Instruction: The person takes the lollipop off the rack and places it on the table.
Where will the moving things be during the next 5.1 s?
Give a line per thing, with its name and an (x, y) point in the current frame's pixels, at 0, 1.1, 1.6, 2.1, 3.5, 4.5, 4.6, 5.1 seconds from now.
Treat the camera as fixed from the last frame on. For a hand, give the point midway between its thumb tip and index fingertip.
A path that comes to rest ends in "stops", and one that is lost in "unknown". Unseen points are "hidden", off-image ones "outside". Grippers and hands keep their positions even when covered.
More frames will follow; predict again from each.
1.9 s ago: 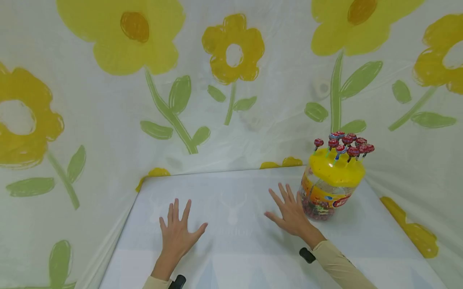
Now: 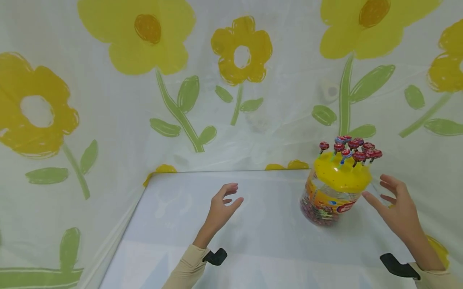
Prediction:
red lollipop with green stick: (324, 147) (324, 147) (324, 147) (323, 147) (296, 136) (248, 154) (246, 155) (229, 164)
left hand: (239, 192) (287, 161) (310, 155) (319, 151) (297, 137) (249, 155) (246, 156) (228, 165)
right hand: (376, 184) (361, 174) (360, 174) stops

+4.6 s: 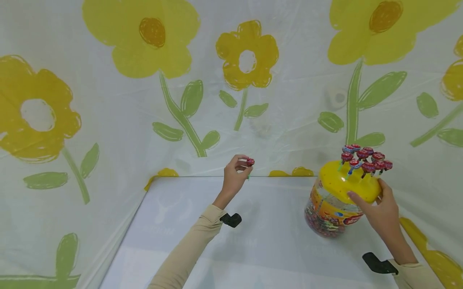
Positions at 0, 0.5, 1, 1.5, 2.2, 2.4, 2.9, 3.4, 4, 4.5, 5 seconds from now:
red lollipop with green stick: (250, 162) (232, 171) (216, 185) (209, 196) (207, 198) stops
left hand: (250, 163) (231, 172) (216, 187) (207, 198) (203, 197) (208, 190) (232, 182) (265, 174) (299, 165) (321, 163) (343, 161)

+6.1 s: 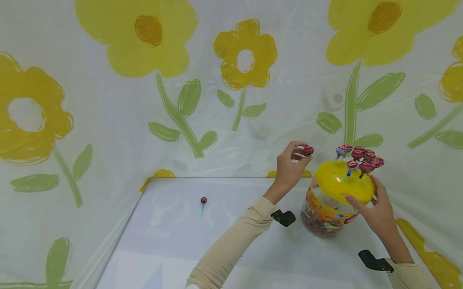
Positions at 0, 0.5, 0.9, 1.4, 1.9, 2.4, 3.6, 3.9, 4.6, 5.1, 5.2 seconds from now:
red lollipop with green stick: (307, 151) (283, 158) (267, 163) (245, 171) (230, 183) (223, 190) (218, 198) stops
left hand: (310, 150) (284, 158) (268, 163) (246, 171) (230, 184) (221, 191) (215, 200) (215, 197) (230, 187) (250, 178) (254, 176)

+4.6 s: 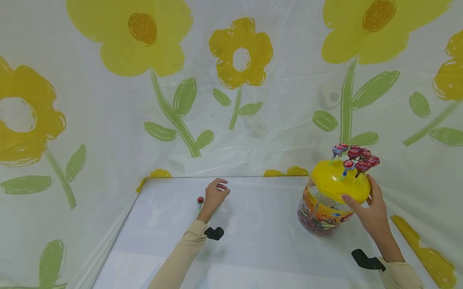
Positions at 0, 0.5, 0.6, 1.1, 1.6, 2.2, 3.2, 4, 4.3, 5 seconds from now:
blue and pink lollipop: (348, 165) (348, 165) (348, 165) (348, 165) (348, 165) (348, 165) (349, 166) (325, 154) (309, 155) (282, 161)
left hand: (227, 187) (247, 177) (251, 176) (272, 170) (295, 167) (326, 170) (348, 166) (325, 157) (309, 157) (281, 163)

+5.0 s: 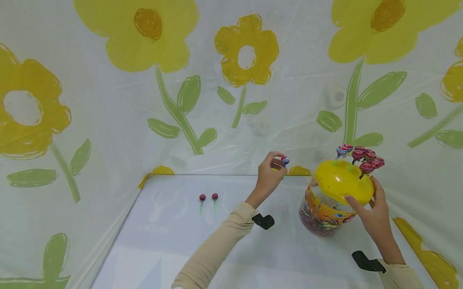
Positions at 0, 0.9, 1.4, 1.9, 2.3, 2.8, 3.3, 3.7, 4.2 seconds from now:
blue and pink lollipop: (285, 161) (255, 176) (242, 184) (231, 192) (229, 196) stops
left hand: (284, 162) (255, 177) (241, 185) (230, 193) (226, 197) (226, 197) (235, 189) (244, 182) (259, 174)

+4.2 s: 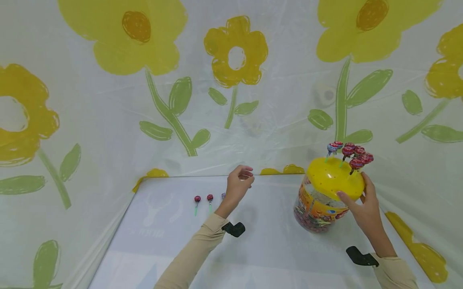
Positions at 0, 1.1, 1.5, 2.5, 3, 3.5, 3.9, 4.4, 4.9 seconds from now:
dark red lollipop: (357, 163) (357, 163) (357, 163) (357, 163) (358, 165) (355, 157) (346, 156) (319, 158) (296, 160)
left hand: (252, 174) (306, 162) (323, 164) (353, 170) (355, 166) (355, 156) (345, 156) (319, 160) (297, 161)

